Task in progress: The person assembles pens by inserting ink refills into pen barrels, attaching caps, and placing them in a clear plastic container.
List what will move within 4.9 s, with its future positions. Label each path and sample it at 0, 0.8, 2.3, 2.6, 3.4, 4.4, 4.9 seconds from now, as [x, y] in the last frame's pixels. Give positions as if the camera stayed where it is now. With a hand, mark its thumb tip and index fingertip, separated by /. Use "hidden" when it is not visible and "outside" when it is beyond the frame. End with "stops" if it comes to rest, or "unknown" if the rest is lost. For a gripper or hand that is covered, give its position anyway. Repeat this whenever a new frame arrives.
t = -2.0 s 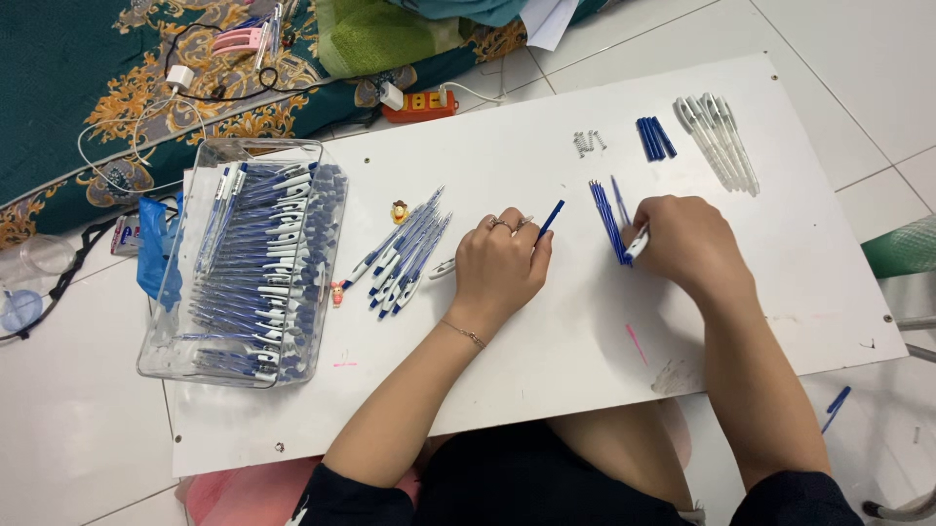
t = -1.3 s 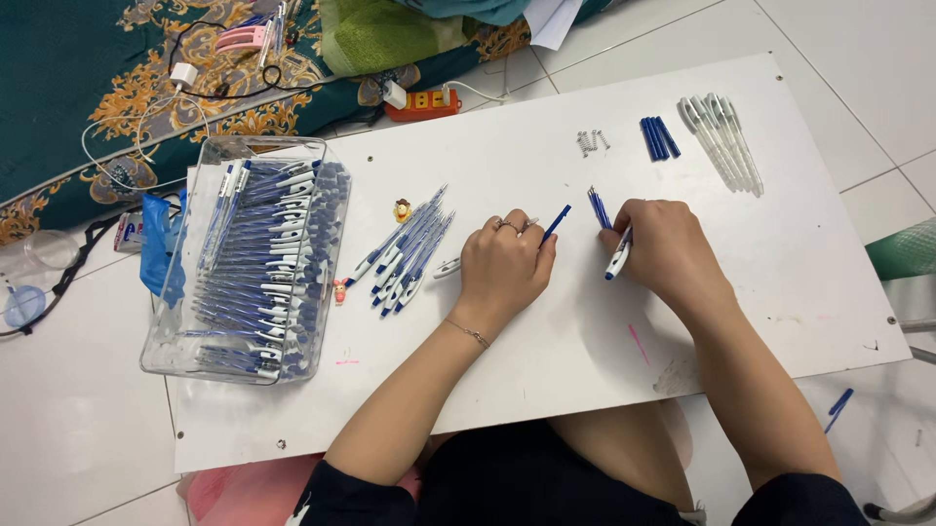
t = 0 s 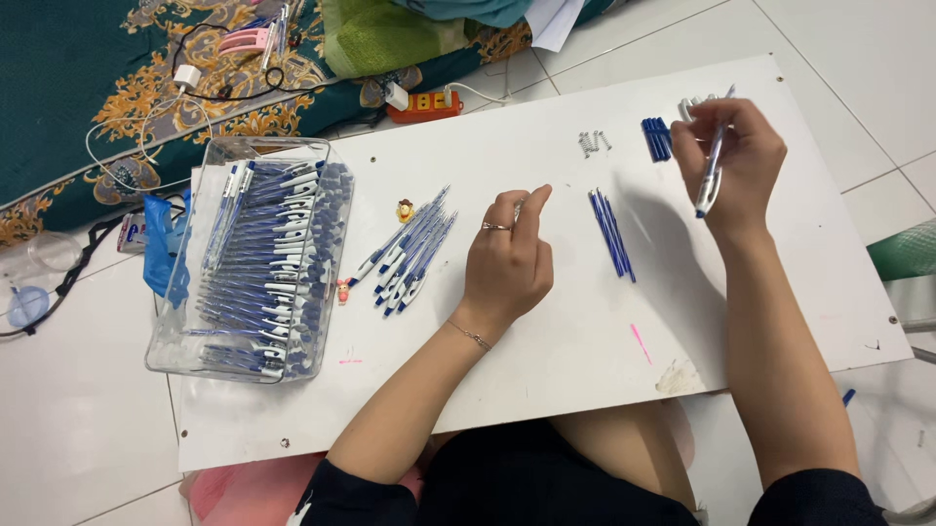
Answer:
blue and white pen: [715, 153] [649, 169] [786, 153] [797, 142] [620, 244] [598, 249] [590, 255]
clear pen barrel with white grip: [518, 212] [523, 235] [748, 135] stops
clear pen barrel with white grip: hidden hidden [443, 192] [479, 178] [517, 195] [474, 177] [472, 187]
left hand: [526, 233]/[544, 190] [511, 213]/[492, 169] [438, 187]/[439, 195] [485, 190]/[490, 149] [522, 197]/[519, 174] [479, 177]/[468, 163] [483, 183]/[464, 176]
right hand: [680, 125]/[688, 117] [637, 153]/[639, 144] [770, 148]/[753, 131] [783, 117]/[777, 93] [551, 232]/[552, 221] [547, 225]/[542, 212] [544, 228]/[538, 220]

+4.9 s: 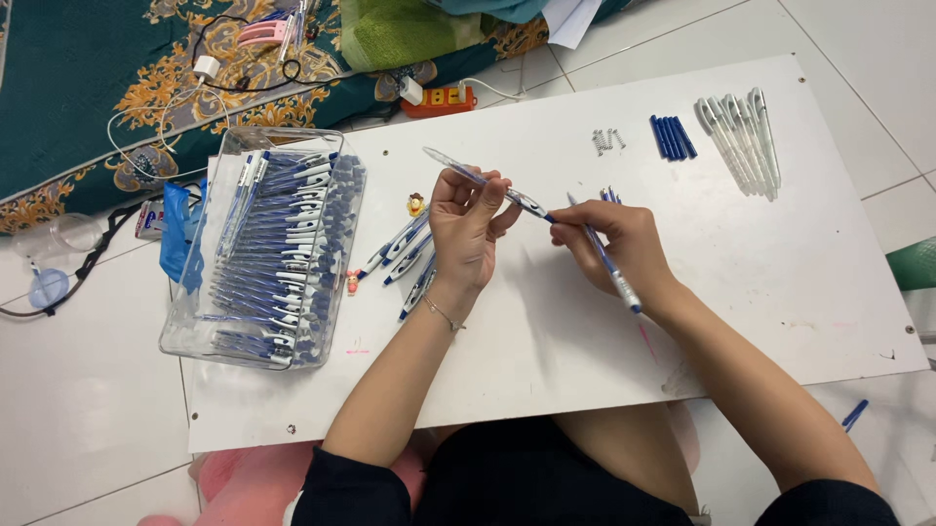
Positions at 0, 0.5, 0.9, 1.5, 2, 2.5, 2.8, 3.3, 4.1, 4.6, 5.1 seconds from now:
blue and white pen: [603, 254] [598, 248] [617, 242] [672, 209] [727, 177] [678, 198] [687, 235] [650, 250] [664, 180] stops
clear pen barrel with white grip: [487, 183] [496, 179] [438, 158] [487, 158] [582, 121] [567, 218] [543, 218] [551, 225] [550, 209] [550, 206] [560, 212]
blue ink refill: hidden hidden [529, 196] [591, 164] [671, 110] [642, 131] [654, 209] [636, 239] stops
short dark blue pen tube: [550, 219] [556, 216] [561, 213] [629, 203] [687, 194] [601, 204] [564, 211] [564, 220] [657, 140] [654, 144] [663, 129]
left hand: [498, 179]/[479, 172] [501, 178]/[491, 160] [440, 151]/[431, 138] [533, 155]/[523, 146] [600, 135]/[585, 133] [596, 223]/[592, 228] [563, 227]/[559, 234] [566, 230]/[558, 238] [567, 227]/[554, 210] [542, 232]/[553, 209] [560, 222]/[557, 202]
right hand: [557, 226]/[551, 218] [549, 231]/[537, 214] [569, 219]/[558, 217] [621, 189]/[614, 188] [673, 153]/[669, 152] [618, 169]/[616, 173] [664, 238]/[665, 230] [635, 247]/[646, 235] [640, 156]/[651, 137] [652, 163]/[658, 149] [642, 153]/[645, 144]

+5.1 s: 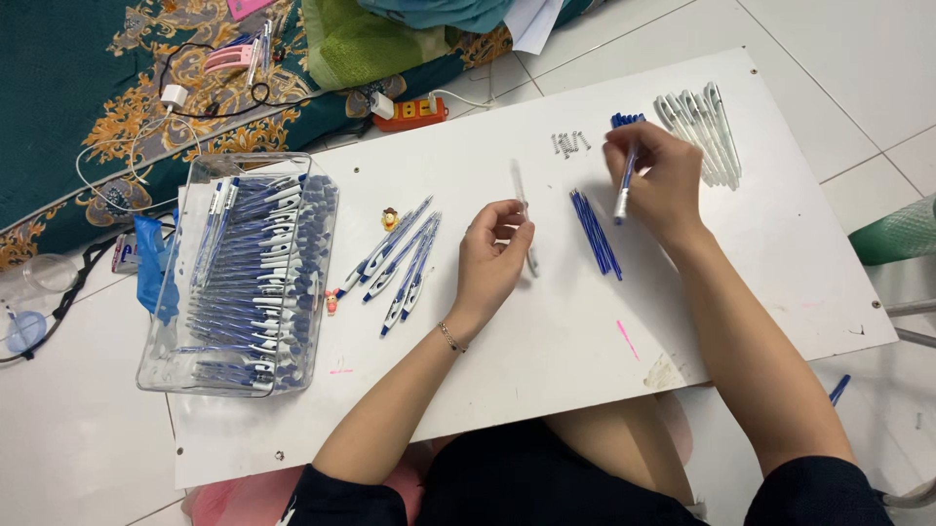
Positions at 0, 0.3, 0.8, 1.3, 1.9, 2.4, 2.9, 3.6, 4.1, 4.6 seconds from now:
blue and white pen: [627, 175] [593, 223] [671, 203] [782, 146] [806, 136] [623, 222] [615, 233] [564, 269] [602, 259] [606, 262]
clear pen barrel with white grip: [524, 216] [526, 210] [648, 163] [747, 125] [742, 131] [735, 138] stops
clear pen barrel with white grip: hidden hidden hidden [414, 261] [505, 176] [505, 178] [515, 185] [456, 175] [474, 184] [501, 189]
left hand: [527, 226]/[523, 207] [531, 218]/[525, 206] [485, 216]/[494, 204] [429, 274]/[425, 254] [518, 232]/[520, 191] [538, 237]/[525, 178] [546, 250]/[541, 193] [515, 228]/[478, 198] [523, 231]/[491, 205] [537, 241]/[519, 215]
right hand: [600, 153]/[602, 144] [545, 209]/[541, 187] [630, 171]/[625, 144] [761, 133]/[761, 131] [764, 85]/[744, 70] [549, 216]/[549, 214] [540, 218]/[540, 223] [522, 238]/[524, 223] [544, 235]/[538, 216] [534, 237]/[526, 229]

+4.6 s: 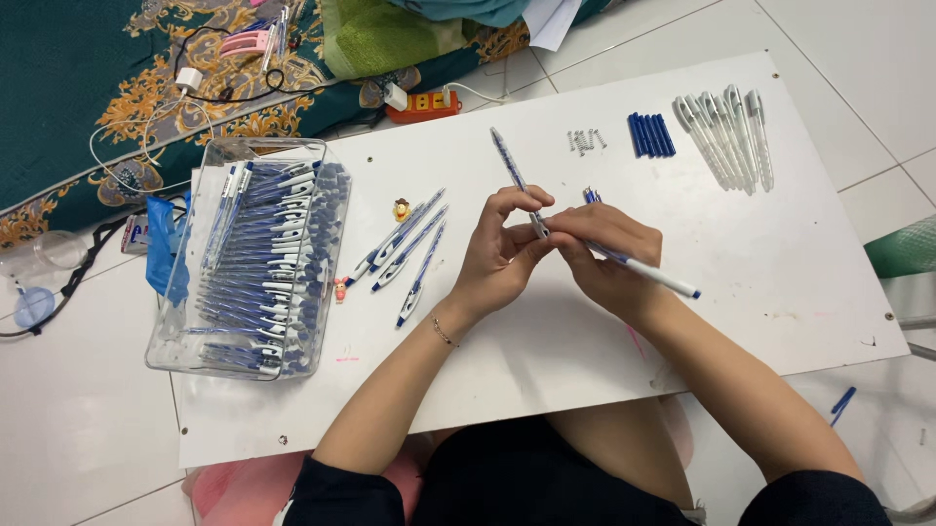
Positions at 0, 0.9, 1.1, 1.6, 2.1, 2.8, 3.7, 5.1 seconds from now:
blue and white pen: [623, 260] [585, 251] [576, 257] [569, 253] [595, 239] [582, 244] [597, 159] [614, 228]
clear pen barrel with white grip: [519, 183] [458, 163] [456, 172] [472, 173] [376, 164] [503, 186] [491, 186] [516, 190]
blue ink refill: hidden hidden hidden hidden [528, 199] [522, 197] [564, 121] [608, 217]
short dark blue pen tube: hidden [530, 212] [531, 215] [530, 222] [566, 213] [552, 213] hidden [539, 199]
left hand: [552, 237]/[537, 209] [511, 196]/[480, 184] [518, 196]/[478, 192] [517, 197]/[485, 189] [427, 168]/[406, 158] [533, 207]/[533, 215] [526, 217]/[528, 213] [540, 224]/[536, 239]
right hand: [551, 232]/[544, 224] [538, 224]/[535, 215] [540, 223]/[540, 214] [526, 230]/[527, 211] [563, 212]/[562, 213] [544, 213]/[541, 207] [592, 138]/[594, 138] [610, 226]/[626, 210]

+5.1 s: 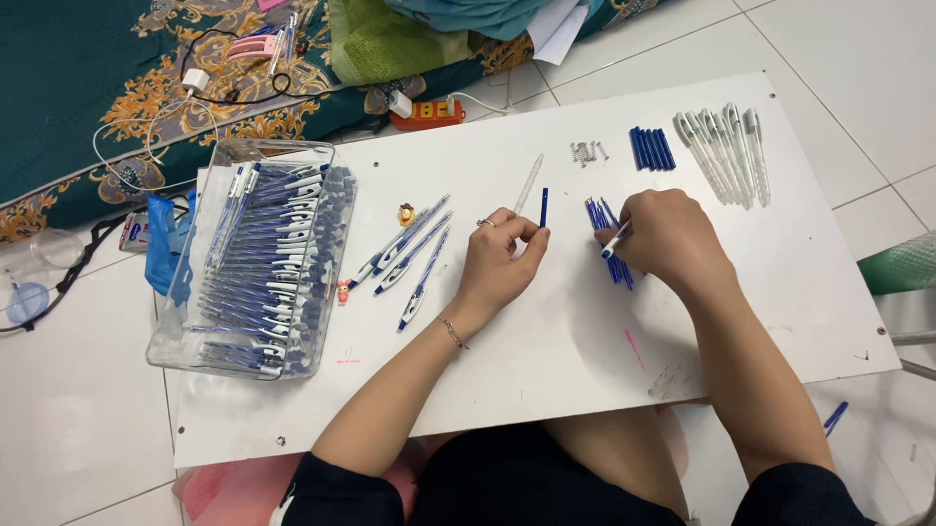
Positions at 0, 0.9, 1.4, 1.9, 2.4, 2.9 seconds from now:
blue and white pen: [617, 238] [613, 234] [639, 179] [646, 155] [644, 155] [642, 180]
blue ink refill: [614, 226] [607, 253] stops
short dark blue pen tube: [544, 207] [557, 212] [634, 144] [630, 146] [631, 145] [634, 163]
right hand: [613, 236]/[629, 221] [569, 211]/[575, 207] [623, 153]/[636, 138] [622, 153]/[647, 128] [624, 147]/[646, 128] [624, 172]/[648, 152]

